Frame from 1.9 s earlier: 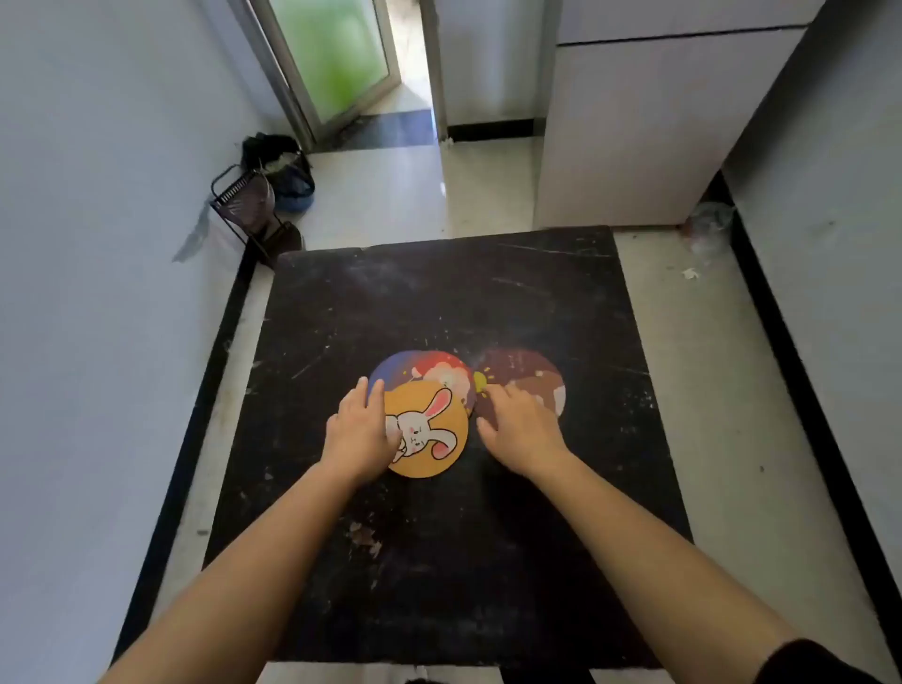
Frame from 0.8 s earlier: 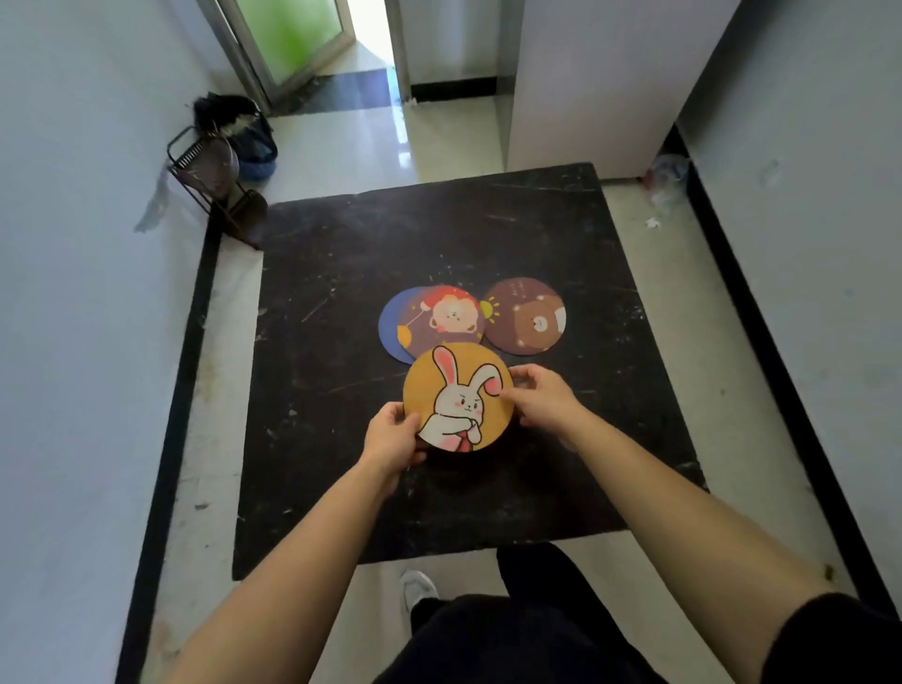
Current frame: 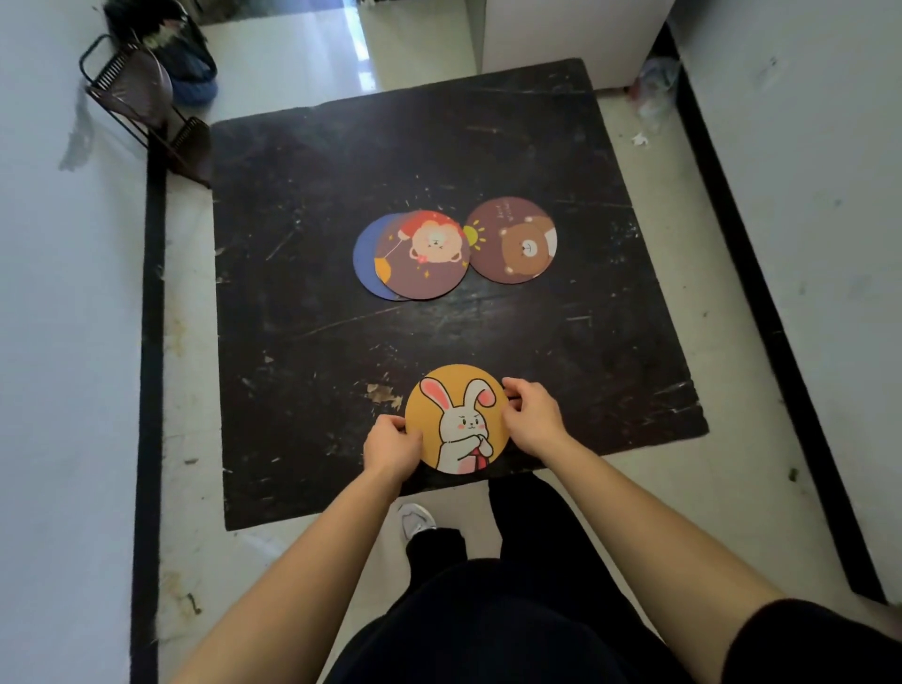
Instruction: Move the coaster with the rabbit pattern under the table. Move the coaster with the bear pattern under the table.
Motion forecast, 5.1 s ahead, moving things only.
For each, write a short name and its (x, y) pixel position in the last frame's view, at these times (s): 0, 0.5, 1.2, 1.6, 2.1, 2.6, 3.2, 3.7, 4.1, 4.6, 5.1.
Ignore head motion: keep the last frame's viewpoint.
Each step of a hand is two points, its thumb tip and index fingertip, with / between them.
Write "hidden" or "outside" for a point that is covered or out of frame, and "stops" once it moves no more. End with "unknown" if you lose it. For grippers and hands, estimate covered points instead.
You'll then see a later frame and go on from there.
brown bear coaster with sun: (510, 240) (510, 240) (510, 240) (510, 240) (510, 240) (510, 240) (510, 240) (507, 246) (508, 243) (526, 242) (580, 240)
left hand: (414, 429)/(404, 423) (408, 391)/(385, 375) outside outside outside outside (530, 217)/(501, 264) (555, 240)/(526, 260) (543, 259)/(529, 297) (562, 264)/(552, 278) (614, 270)/(619, 268)
right hand: (502, 400)/(506, 377) (505, 370)/(517, 342) outside outside outside outside (515, 105)/(470, 79) (524, 191)/(489, 190) (532, 183)/(504, 186) (539, 196)/(538, 202) (592, 193)/(583, 195)

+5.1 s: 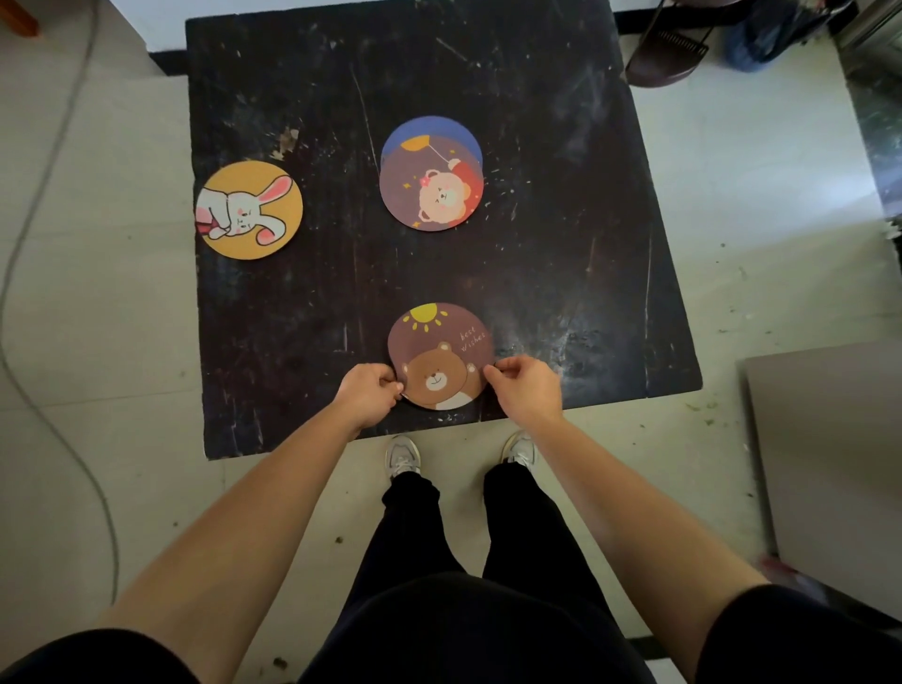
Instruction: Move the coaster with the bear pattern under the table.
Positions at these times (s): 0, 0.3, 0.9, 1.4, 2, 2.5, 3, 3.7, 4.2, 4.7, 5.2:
pink bear coaster with balloon: (431, 183) (431, 183) (431, 183) (431, 183) (431, 183) (431, 183) (431, 183) (431, 183) (431, 183) (433, 179) (487, 136)
left hand: (396, 385)/(400, 393) (395, 383)/(402, 388) (396, 378)/(396, 380) (382, 349)/(367, 342) outside outside outside outside (473, 144)/(446, 195) (463, 181)/(448, 218) (512, 163)/(493, 181)
right hand: (488, 367)/(497, 366) (476, 342)/(479, 350) (501, 362)/(500, 378) (512, 340)/(536, 323) unknown

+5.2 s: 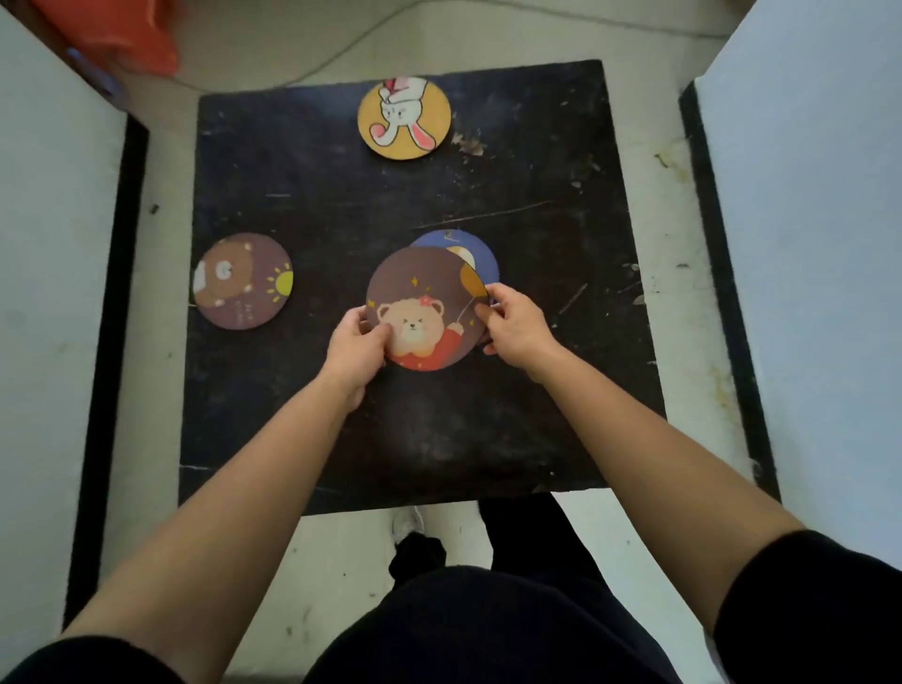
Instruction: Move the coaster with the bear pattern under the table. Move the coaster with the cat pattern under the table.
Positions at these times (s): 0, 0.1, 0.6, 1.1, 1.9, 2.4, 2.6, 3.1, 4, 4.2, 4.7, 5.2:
pink bear coaster with balloon: (427, 309) (428, 326) (425, 433) (423, 438) stops
blue cat coaster: (458, 260) (458, 260) (458, 260) (458, 260) (458, 260) (458, 260) (458, 260) (458, 260) (458, 260) (458, 260) (458, 248) (517, 216)
left hand: (387, 327)/(382, 313) (382, 342)/(387, 336) (378, 453)/(373, 446) (373, 455)/(369, 451) (332, 253)/(279, 158) (608, 299)/(567, 205) (721, 275)/(668, 198) (822, 148)/(753, 93) (454, 242)/(427, 284) (447, 293)/(445, 338) (467, 287)/(469, 291) (518, 269)/(520, 275)
right hand: (482, 303)/(469, 301) (481, 321)/(470, 319) (469, 429)/(478, 403) (473, 440)/(477, 407) (574, 264)/(653, 165) (767, 303)/(866, 215) (860, 274)/outside outside (478, 114)/(443, 65) (441, 199)/(407, 180) (448, 209)/(440, 219) (504, 169)/(484, 174)

